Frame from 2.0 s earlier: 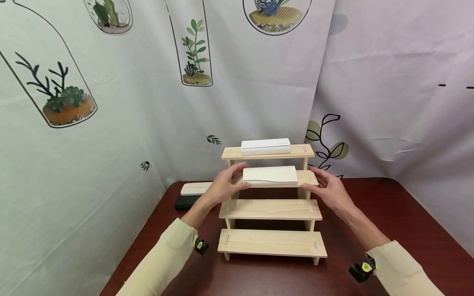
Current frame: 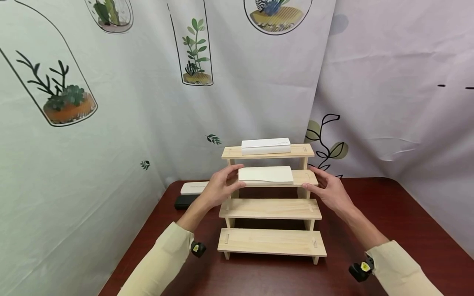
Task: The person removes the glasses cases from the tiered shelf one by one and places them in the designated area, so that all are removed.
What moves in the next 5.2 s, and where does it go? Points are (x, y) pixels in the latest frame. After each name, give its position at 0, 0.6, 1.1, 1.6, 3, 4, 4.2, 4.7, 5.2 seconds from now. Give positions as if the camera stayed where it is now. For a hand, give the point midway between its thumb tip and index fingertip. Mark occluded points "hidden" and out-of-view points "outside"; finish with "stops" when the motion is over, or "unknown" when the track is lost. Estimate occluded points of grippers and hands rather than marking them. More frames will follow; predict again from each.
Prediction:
pale cream glasses case with curved flap: (265, 175) (251, 175) (235, 176) (223, 178) (192, 185) (192, 204) (193, 206) (193, 209) (193, 211)
left hand: (241, 175) (225, 175) (210, 178) (197, 181) (165, 192) (167, 209) (168, 211) (169, 213) (169, 215)

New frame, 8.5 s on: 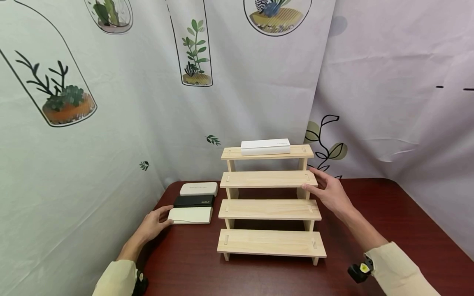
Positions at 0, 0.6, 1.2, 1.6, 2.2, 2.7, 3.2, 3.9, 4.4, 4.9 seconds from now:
left hand: (167, 217) (167, 217) (167, 216) (166, 213) (165, 187) (190, 159) (217, 145) (238, 144) (243, 146) (244, 146)

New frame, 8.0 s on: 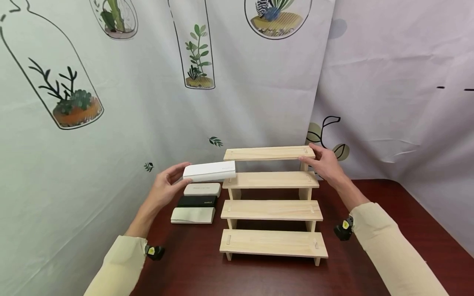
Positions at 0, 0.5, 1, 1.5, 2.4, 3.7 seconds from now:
white rectangular glasses case: (210, 172) (195, 187) (191, 208) (187, 222) (186, 229) (187, 231)
left hand: (185, 172) (170, 190) (166, 209) (163, 223) (164, 231) (166, 232)

